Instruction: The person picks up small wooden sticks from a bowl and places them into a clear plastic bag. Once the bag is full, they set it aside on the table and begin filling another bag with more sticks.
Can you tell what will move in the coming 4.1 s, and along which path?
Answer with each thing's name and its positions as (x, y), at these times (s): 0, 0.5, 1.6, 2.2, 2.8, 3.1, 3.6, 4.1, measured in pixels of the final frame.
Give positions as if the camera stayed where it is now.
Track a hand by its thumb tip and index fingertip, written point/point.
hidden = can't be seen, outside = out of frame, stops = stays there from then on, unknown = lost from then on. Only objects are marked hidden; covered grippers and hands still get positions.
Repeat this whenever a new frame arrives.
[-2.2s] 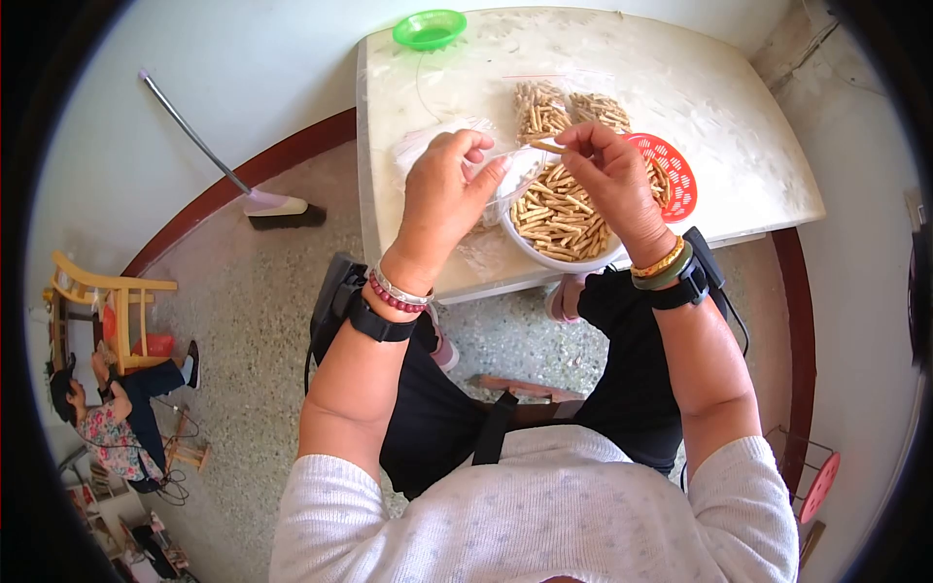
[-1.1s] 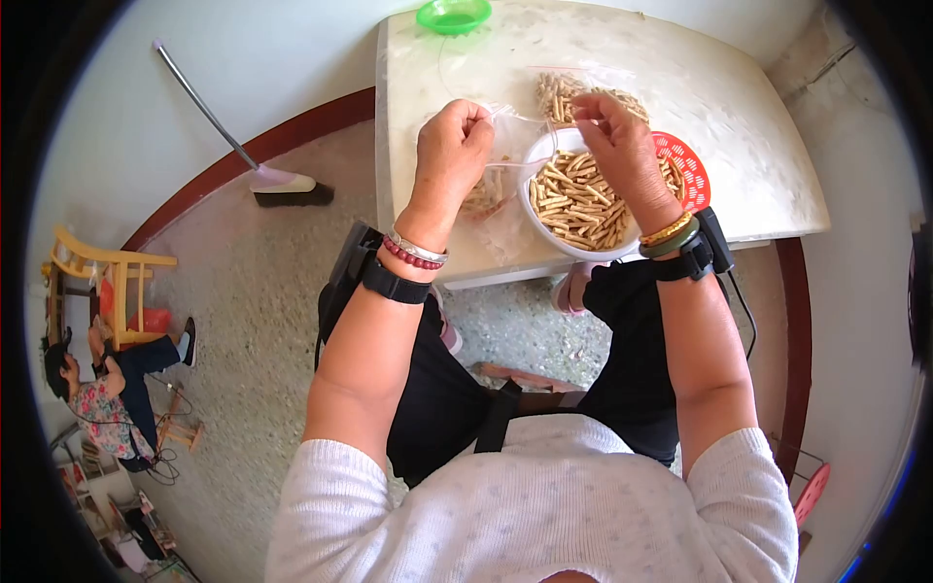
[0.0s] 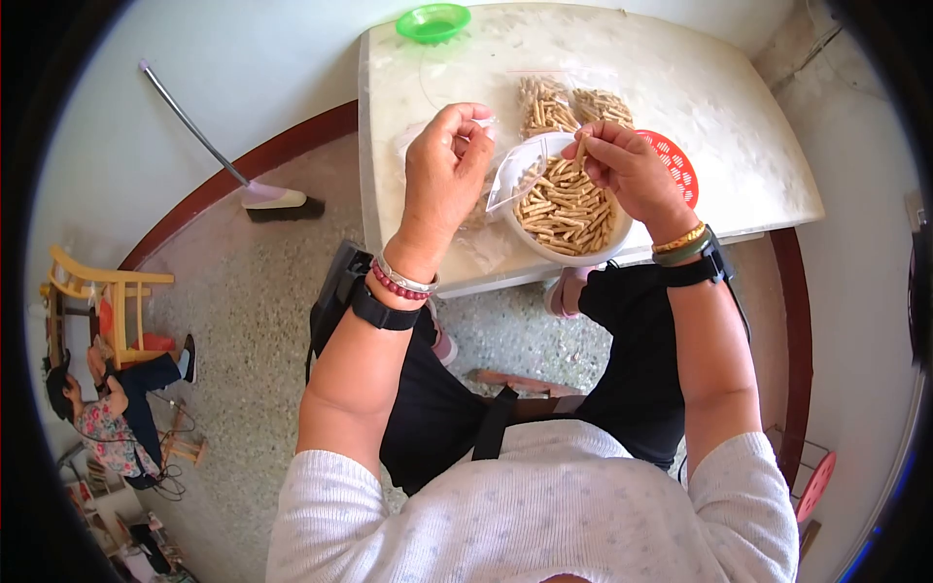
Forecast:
clear zip bag partly filled with sticks: (493, 192) (528, 176) (518, 192) (522, 196) (517, 194) stops
small wooden stick: (580, 152) (576, 140) (545, 141) (548, 147) (545, 139) stops
left hand: (490, 132)/(486, 117) (536, 154)/(536, 144) (522, 146)/(523, 138) (533, 155)/(534, 150) (529, 144)/(522, 146) (528, 142)/(524, 134) (521, 139)/(514, 145) (524, 139)/(524, 142)
right hand: (585, 138)/(576, 143) (599, 124)/(586, 120) (566, 131)/(557, 142) (567, 130)/(563, 153) (563, 142)/(563, 133) (562, 141)/(565, 142) (554, 146)/(552, 134) (558, 143)/(557, 140)

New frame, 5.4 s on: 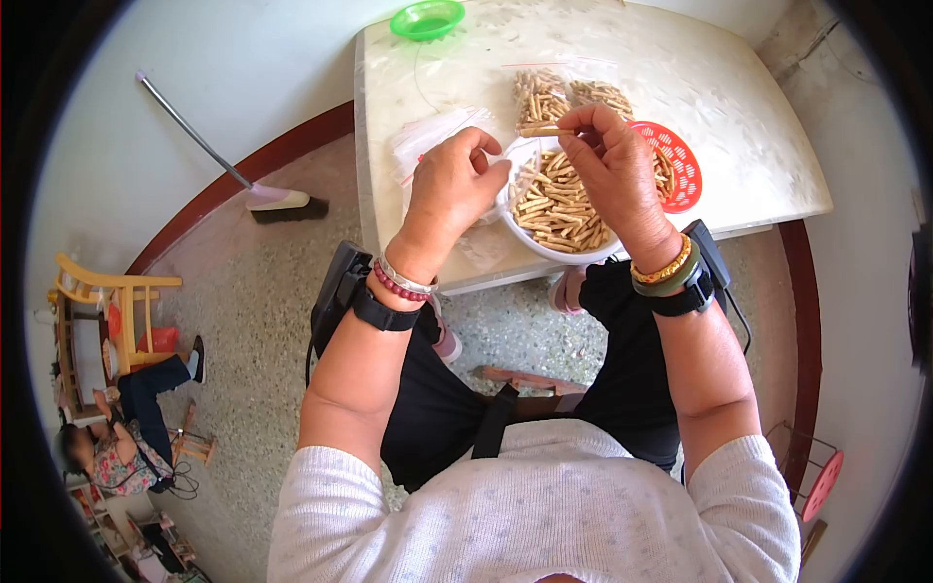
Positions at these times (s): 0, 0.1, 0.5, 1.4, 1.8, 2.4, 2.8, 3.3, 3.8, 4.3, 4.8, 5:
clear zip bag partly filled with sticks: (494, 204) (488, 197) (474, 190) (468, 191) (462, 184) (467, 190) (465, 188) (475, 185) (467, 191) stops
small wooden stick: (542, 133) (541, 131) (493, 159) hidden hidden hidden hidden hidden hidden hidden hidden hidden
left hand: (503, 162)/(490, 152) (490, 157)/(482, 151) (461, 136)/(458, 136) (454, 136)/(452, 129) (442, 127)/(442, 113) (457, 144)/(455, 132) (454, 145)/(446, 131) (466, 142)/(457, 114) (583, 243)/(603, 230) (553, 211)/(554, 187) (555, 195)/(551, 191) (560, 196)/(561, 196)
right hand: (563, 135)/(562, 126) (562, 134)/(562, 127) (511, 154)/(513, 148) (510, 151)/(501, 142) (577, 132)/(574, 125) (576, 196)/(573, 191) (573, 195)/(568, 194) (568, 198)/(565, 196) (561, 202)/(562, 199) (578, 151)/(575, 149) (569, 169)/(564, 171) (573, 171)/(565, 170)

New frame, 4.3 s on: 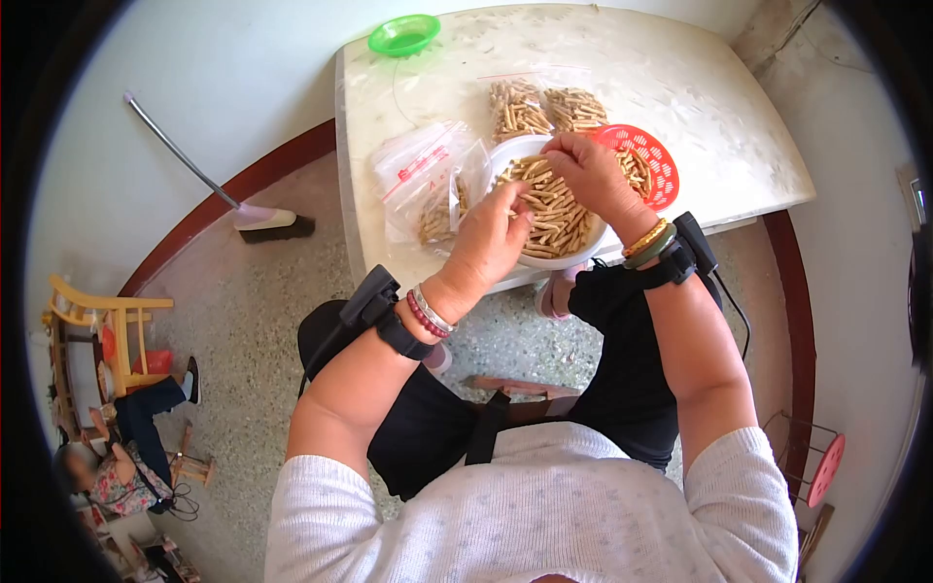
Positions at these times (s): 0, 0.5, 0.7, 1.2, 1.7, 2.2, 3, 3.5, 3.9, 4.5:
small wooden stick: hidden (534, 183) (538, 184) (560, 159) (539, 167) (529, 175) (536, 177) (532, 181) (540, 175) (551, 141)
left hand: (528, 217)/(528, 193) (529, 201)/(525, 197) (533, 201)/(535, 202) (515, 182)/(530, 197) (512, 179)/(527, 200) (516, 181)/(528, 207) (530, 192)/(540, 208) (523, 187)/(541, 203) (526, 187)/(543, 207) (488, 173)/(486, 198)
right hand: (550, 157)/(548, 155) (540, 175)/(536, 177) (544, 176)/(537, 176) (570, 144)/(559, 156) (553, 158)/(541, 154) (541, 166)/(534, 166) (541, 161)/(536, 173) (539, 164)/(528, 167) (545, 157)/(539, 170) (547, 135)/(540, 157)

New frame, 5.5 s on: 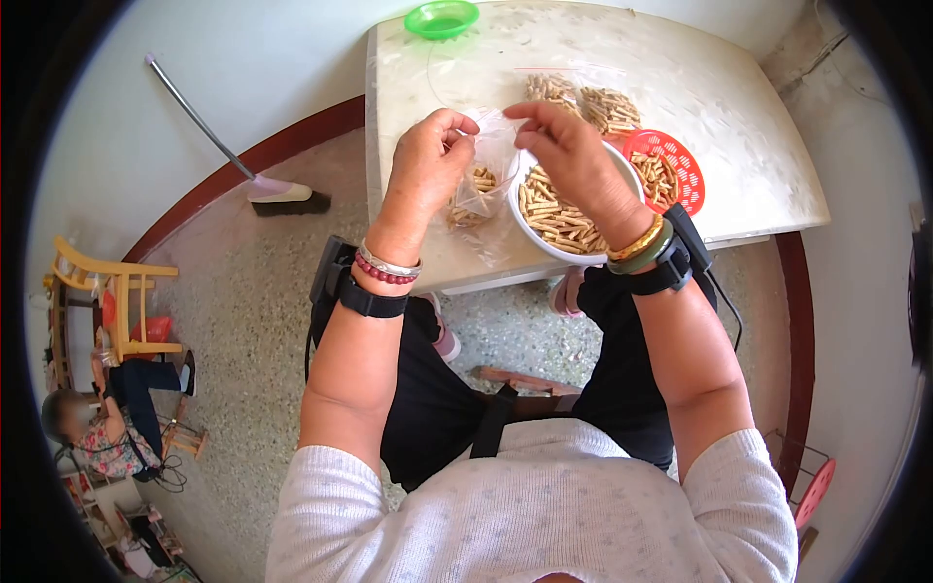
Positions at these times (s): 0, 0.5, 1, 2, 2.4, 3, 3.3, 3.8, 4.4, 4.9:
clear zip bag partly filled with sticks: (478, 184) (514, 200) (515, 190) (501, 189) (480, 183) (495, 190) (494, 187) (491, 187) (499, 199) (522, 188)
small wooden stick: hidden (556, 140) (538, 123) (524, 149) hidden hidden hidden hidden hidden hidden
small wooden stick: hidden hidden hidden hidden hidden hidden hidden hidden (566, 143) (544, 136)
left hand: (467, 142)/(472, 135) (535, 145)/(526, 137) (522, 147)/(521, 149) (497, 149)/(486, 138) (469, 135)/(466, 136) (497, 150)/(492, 148) (492, 151)/(488, 146) (491, 150)/(486, 145) (519, 143)/(515, 132) (532, 149)/(522, 143)
right hand: (528, 141)/(508, 123) (566, 105)/(536, 71) (565, 111)/(536, 95) (531, 135)/(528, 132) (513, 138)/(505, 118) (555, 194)/(552, 192) (545, 202)/(538, 199) (562, 162)/(567, 156) (577, 120)/(567, 123) (567, 133)/(558, 124)

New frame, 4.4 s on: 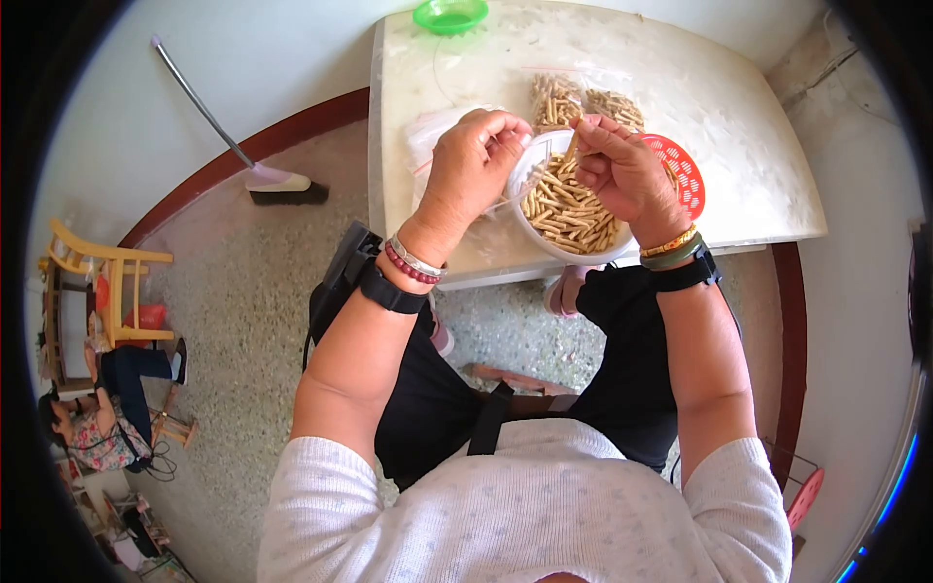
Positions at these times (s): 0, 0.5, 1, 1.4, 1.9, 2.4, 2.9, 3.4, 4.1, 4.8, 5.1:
clear zip bag partly filled with sticks: (503, 197) (527, 187) (530, 190) (528, 187) (522, 215) (532, 190) (529, 196) (528, 192) (490, 184) (506, 182) (529, 193)
small wooden stick: (573, 144) (552, 137) (555, 143) (556, 137) (563, 151) (556, 141) (553, 151) (549, 145) (516, 158) hidden hidden
left hand: (526, 142)/(522, 131) (538, 149)/(529, 142) (541, 155)/(535, 146) (533, 148)/(528, 145) (545, 165)/(540, 157) (536, 160)/(530, 156) (535, 160)/(530, 157) (531, 149)/(524, 149) (476, 143)/(478, 136) (513, 135)/(507, 123) (543, 156)/(538, 153)
right hand: (585, 123)/(574, 124) (575, 135)/(567, 125) (580, 127)/(577, 140) (584, 132)/(564, 126) (579, 130)/(576, 150) (588, 127)/(566, 126) (567, 137)/(565, 150) (567, 135)/(566, 144) (529, 150)/(528, 142) (583, 126)/(567, 111) (567, 133)/(561, 127)

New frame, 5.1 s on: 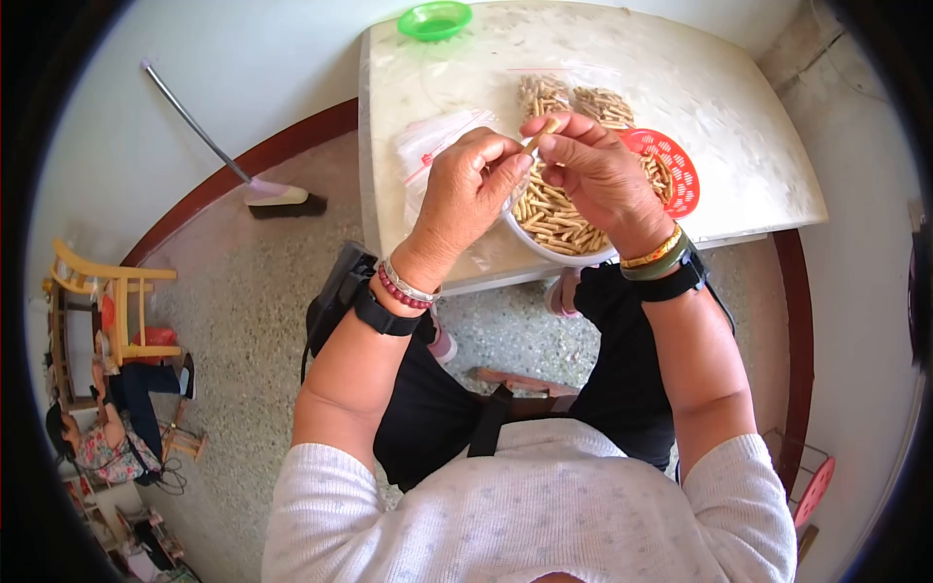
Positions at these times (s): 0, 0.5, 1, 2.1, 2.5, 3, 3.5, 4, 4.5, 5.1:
clear zip bag partly filled with sticks: (513, 197) (504, 204) (502, 206) (498, 201) (495, 200) (476, 186) (464, 190) (485, 185) (489, 184) (483, 179)
small wooden stick: (538, 137) (528, 139) (531, 147) (528, 143) (522, 146) (504, 158) hidden hidden hidden hidden
left hand: (525, 160)/(521, 156) (516, 157)/(515, 161) (519, 157)/(516, 171) (509, 153)/(504, 154) (505, 144)/(494, 143) (460, 159)/(463, 140) (443, 141)/(446, 127) (470, 154)/(473, 136) (491, 154)/(479, 134) (483, 140)/(474, 119)
right hand: (547, 134)/(540, 129) (544, 134)/(531, 132) (543, 132)/(535, 133) (545, 136)/(534, 133) (542, 133)/(538, 140) (519, 155)/(519, 146) (501, 171)/(495, 166) (533, 163)/(522, 154) (541, 194)/(540, 192) (545, 161)/(550, 158)

